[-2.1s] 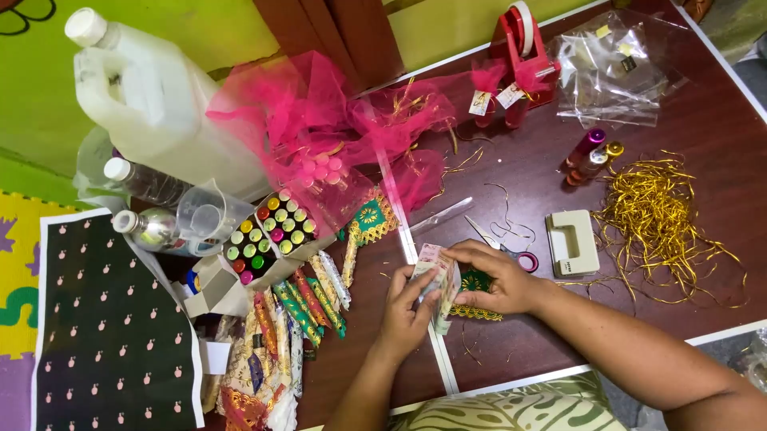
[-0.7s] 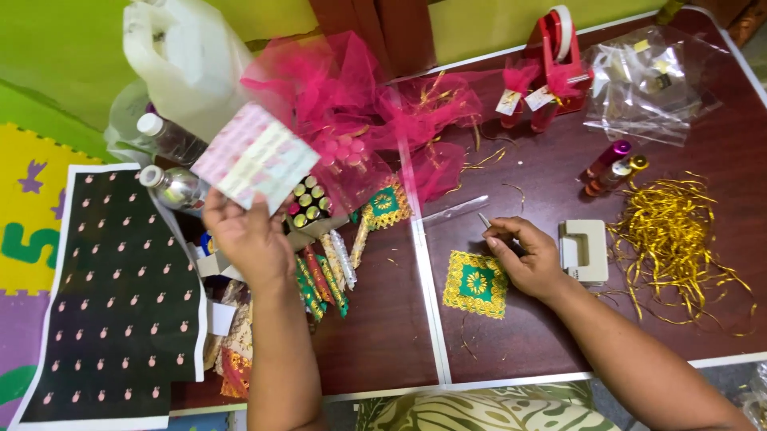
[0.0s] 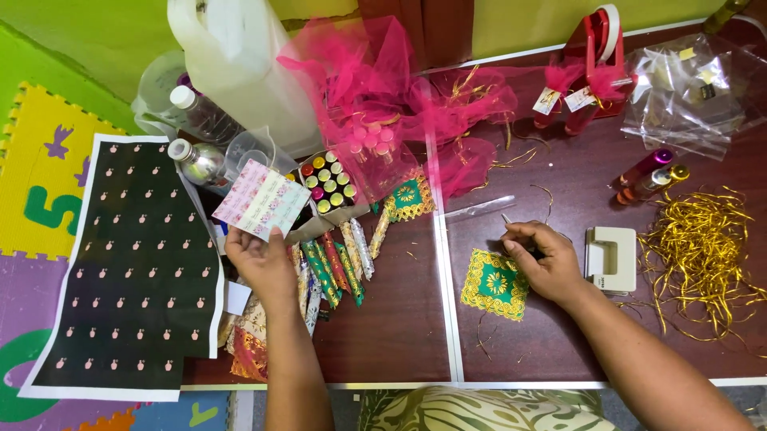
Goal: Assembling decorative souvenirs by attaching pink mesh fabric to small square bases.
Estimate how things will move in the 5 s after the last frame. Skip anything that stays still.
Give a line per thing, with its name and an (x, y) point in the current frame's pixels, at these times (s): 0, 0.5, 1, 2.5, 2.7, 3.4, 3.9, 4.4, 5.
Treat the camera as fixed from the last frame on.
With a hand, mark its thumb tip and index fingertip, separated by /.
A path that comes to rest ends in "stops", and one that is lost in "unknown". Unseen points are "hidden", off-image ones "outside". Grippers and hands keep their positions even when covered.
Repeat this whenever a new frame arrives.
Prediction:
pink mesh fabric piece: (378, 164) (378, 164) (378, 164) (468, 246) (478, 254) (483, 238) (480, 228) (497, 231) (481, 278)
scissors with red and black handles: (515, 235) (515, 235) (515, 235) (515, 235) (515, 235) (515, 235) (515, 235) (515, 235) (537, 247)
left hand: (274, 232)/(237, 230) (379, 223)/(363, 212) (415, 191)/(426, 167) (433, 219)/(461, 216) (453, 228)/(479, 225) (451, 228)/(445, 226) (399, 218)/(401, 220) (429, 225)/(431, 228) (428, 272)/(413, 259)
right hand: (507, 241)/(504, 228) (511, 240)/(509, 227) (514, 239)/(510, 229) (527, 251)/(514, 231) (509, 266)/(503, 258) (543, 228)/(537, 228) (567, 215)/(561, 219) (576, 208)/(578, 208) (542, 245)/(539, 223)

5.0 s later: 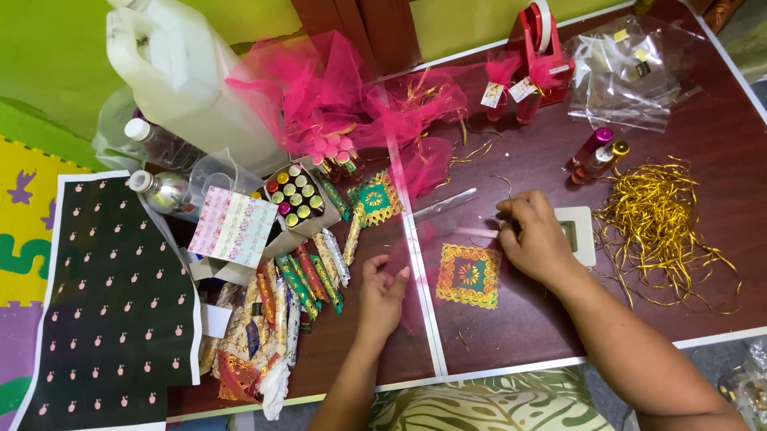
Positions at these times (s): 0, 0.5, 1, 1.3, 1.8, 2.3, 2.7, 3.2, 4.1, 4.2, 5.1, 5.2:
pink mesh fabric piece: (453, 269) (443, 287) (452, 278) (457, 283) (460, 284) (457, 286) (450, 287) (448, 287) (464, 286) (463, 286) (473, 294) (474, 294)
left hand: (402, 270)/(387, 260) (435, 264)/(450, 263) (464, 287)/(455, 237) (474, 312)/(463, 241) (480, 326)/(473, 240) (472, 330)/(454, 245) (448, 348)/(422, 255) (445, 351)/(414, 256) (465, 334)/(469, 321) (469, 341)/(470, 331) (472, 311)/(461, 262) (474, 314)/(460, 260)
right hand: (505, 230)/(500, 209) (452, 314)/(444, 283) (477, 305)/(482, 307) (497, 326)/(500, 322) (506, 323)/(492, 300) (437, 304)/(447, 242) (448, 327)/(450, 248) (451, 327)/(454, 244) (482, 319)/(495, 249) (480, 318)/(494, 249) (489, 348)/(487, 285) (489, 349)/(487, 285)

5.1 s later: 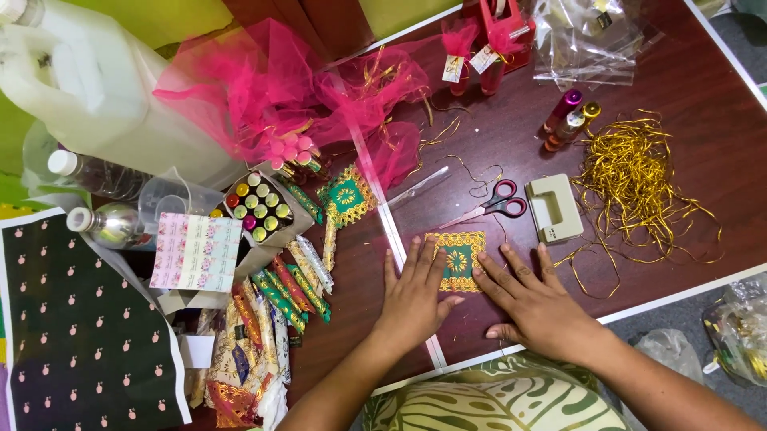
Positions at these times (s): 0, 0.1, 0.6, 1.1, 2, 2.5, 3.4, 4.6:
small perfume bottle with gold cap: (578, 122) (578, 122) (578, 122) (578, 122) (578, 122) (589, 125) (455, 261) (456, 263)
left hand: (462, 299)/(444, 250) (464, 302)/(443, 248) (473, 321)/(447, 245) (471, 314)/(456, 249) (438, 277)/(431, 252) (411, 257)/(406, 244) (400, 265)/(376, 230) (389, 306)/(394, 275)
right hand: (484, 335)/(473, 272) (484, 335)/(473, 272) (501, 347)/(471, 302) (501, 352)/(488, 286) (611, 166)/(604, 130) (591, 132)/(599, 104) (462, 272)/(453, 252) (499, 241)/(496, 207)

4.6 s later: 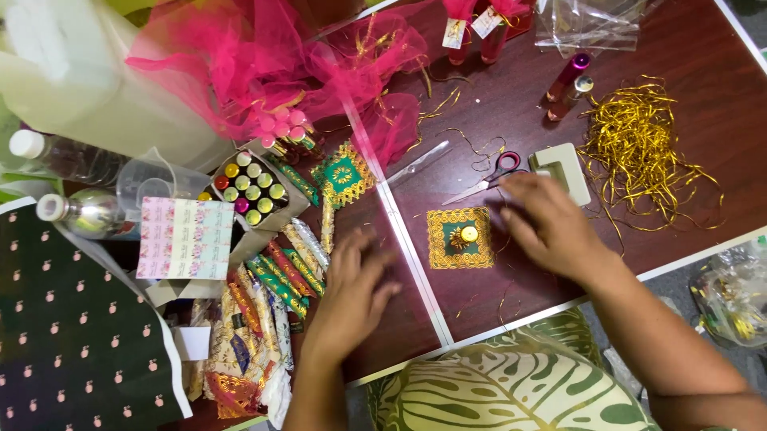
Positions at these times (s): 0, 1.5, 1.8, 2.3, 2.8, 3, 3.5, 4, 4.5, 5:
left hand: (395, 287)/(398, 255) (456, 257)/(468, 256) (462, 237)/(467, 231) (460, 225)/(459, 215) (475, 262)/(450, 212) (470, 253)/(455, 210) (462, 252)/(455, 210) (464, 262)/(468, 220) (470, 254)/(466, 245) (469, 251)/(465, 246)
right hand: (506, 215)/(502, 181) (486, 214)/(482, 200) (489, 211)/(483, 200) (479, 222)/(469, 213) (474, 231)/(471, 212) (472, 231)/(468, 214) (474, 241)/(465, 227) (472, 248)/(466, 236) (471, 254)/(465, 243) (466, 262)/(466, 235)

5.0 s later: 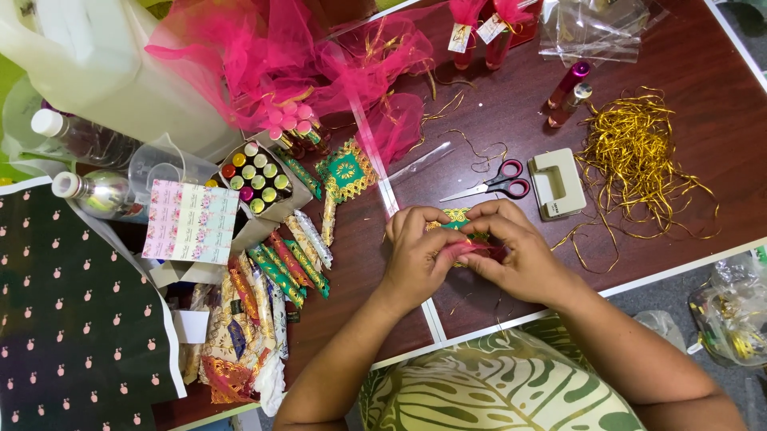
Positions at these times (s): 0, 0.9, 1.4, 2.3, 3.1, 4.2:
pink mesh fabric piece: (467, 251) (456, 248) (450, 247) (449, 244) (449, 245) (458, 248)
left hand: (465, 245)/(462, 241) (342, 261)/(342, 255) (410, 224)/(393, 214) (405, 250)/(410, 219) (353, 234)/(353, 219) (455, 246)/(454, 236)
right hand: (462, 256)/(463, 229) (456, 253)/(460, 245) (454, 251)/(457, 243) (456, 251)/(458, 243) (454, 251)/(457, 245) (455, 249)/(458, 237)

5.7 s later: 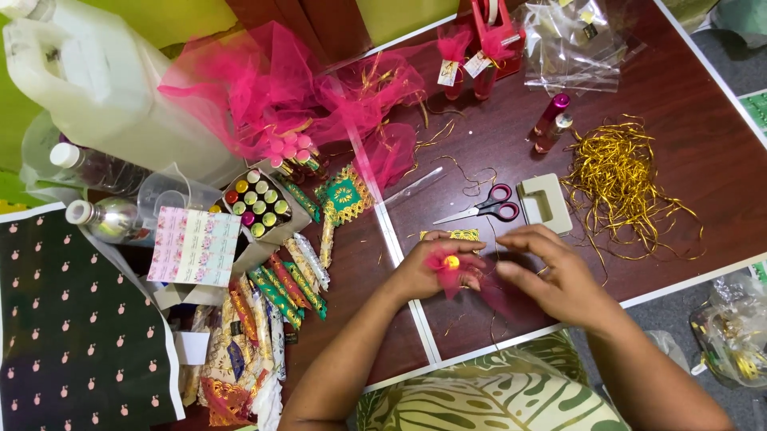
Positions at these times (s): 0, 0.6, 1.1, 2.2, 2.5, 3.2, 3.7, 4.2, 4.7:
pink mesh fabric piece: (461, 273) (463, 274) (456, 278) (436, 260) (434, 258) (436, 264) (445, 279) (451, 279) (455, 277)
small perfume bottle with gold cap: (452, 262) (456, 267) hidden (446, 268) (445, 271) (447, 274) (449, 284) (459, 293) (459, 287)
left hand: (477, 290)/(482, 249) (477, 295)/(482, 251) (478, 289)/(479, 265) (434, 232)/(443, 253) (442, 239)/(437, 251) (446, 240)/(434, 248) (456, 254)/(435, 255) (470, 257)/(451, 267) (471, 259)/(449, 272)
right hand: (502, 270)/(498, 242) (490, 284)/(483, 269) (460, 278)/(454, 259) (452, 290)/(445, 280) (455, 295)/(445, 286) (462, 300)/(451, 292) (464, 308)/(451, 302) (468, 316)/(456, 308) (470, 305)/(459, 294)

